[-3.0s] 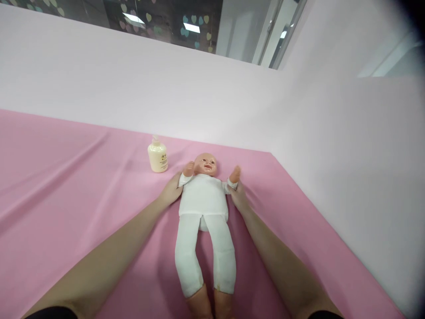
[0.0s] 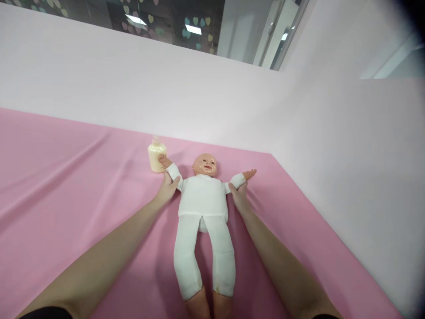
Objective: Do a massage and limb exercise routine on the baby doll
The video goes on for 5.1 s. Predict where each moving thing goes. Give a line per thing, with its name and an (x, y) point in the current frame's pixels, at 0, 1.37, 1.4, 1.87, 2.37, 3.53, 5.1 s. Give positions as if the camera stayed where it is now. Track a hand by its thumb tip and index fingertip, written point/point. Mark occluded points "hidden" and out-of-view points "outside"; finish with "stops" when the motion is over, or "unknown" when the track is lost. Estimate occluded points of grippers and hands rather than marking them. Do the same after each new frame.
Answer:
left hand: (180, 176)/(174, 167) (183, 181)/(175, 168) (183, 181)/(176, 167) (182, 187)/(192, 174) (182, 180)/(175, 169) (179, 175)/(167, 163) (181, 183)/(191, 172)
right hand: (230, 182)/(251, 171) (227, 183)/(245, 166) (227, 182)/(244, 166) (227, 189)/(223, 179) unknown

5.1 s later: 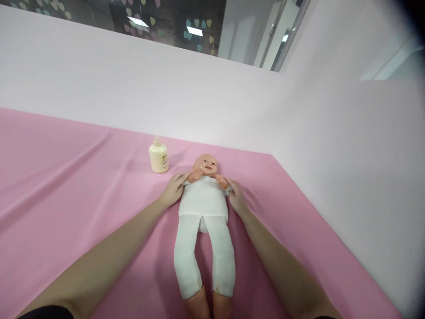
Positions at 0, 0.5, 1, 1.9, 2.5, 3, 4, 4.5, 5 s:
left hand: (182, 184)/(191, 172) (180, 178)/(175, 165) (179, 176)/(174, 162) (179, 176)/(175, 166) (187, 187)/(193, 176) (179, 177)/(177, 169) (189, 182)/(189, 171) (174, 172)/(169, 162) (172, 172)/(170, 161)
right hand: (230, 190)/(224, 178) (233, 186)/(240, 173) (234, 182)/(240, 172) unknown

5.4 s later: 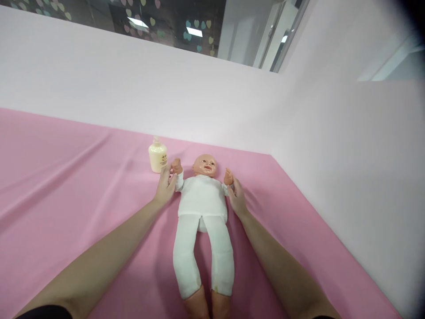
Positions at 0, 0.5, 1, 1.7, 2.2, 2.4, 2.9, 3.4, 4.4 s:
left hand: (176, 174)/(175, 163) (182, 182)/(188, 171) (174, 173)/(175, 166) (182, 178)/(175, 166) (184, 184)/(191, 174) (183, 185)/(192, 174) (180, 177)/(177, 171) unknown
right hand: (228, 185)/(229, 171) (223, 188)/(222, 176) (235, 181)/(237, 170) (229, 186)/(236, 175) (227, 189)/(223, 178) (227, 191)/(223, 178) (229, 182)/(232, 171) (228, 181)/(233, 170) (227, 187)/(227, 179)

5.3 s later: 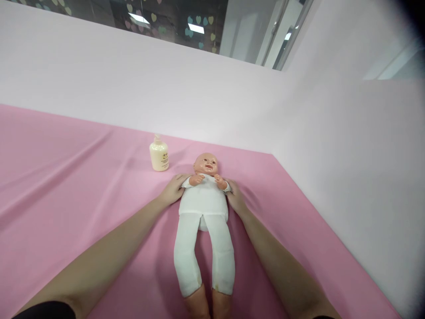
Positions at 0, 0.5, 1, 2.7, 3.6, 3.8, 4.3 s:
left hand: (185, 185)/(195, 177) (184, 179)/(181, 172) (185, 181)/(185, 172) (186, 179)/(184, 172) (176, 171)/(169, 165) (175, 170)/(167, 162) (186, 180)/(190, 169)
right hand: (227, 190)/(221, 180) (229, 179)/(232, 170) (228, 184)/(228, 174) (227, 182)/(229, 172) (237, 182)/(246, 173) (238, 181)/(250, 171) (227, 188)/(225, 176)

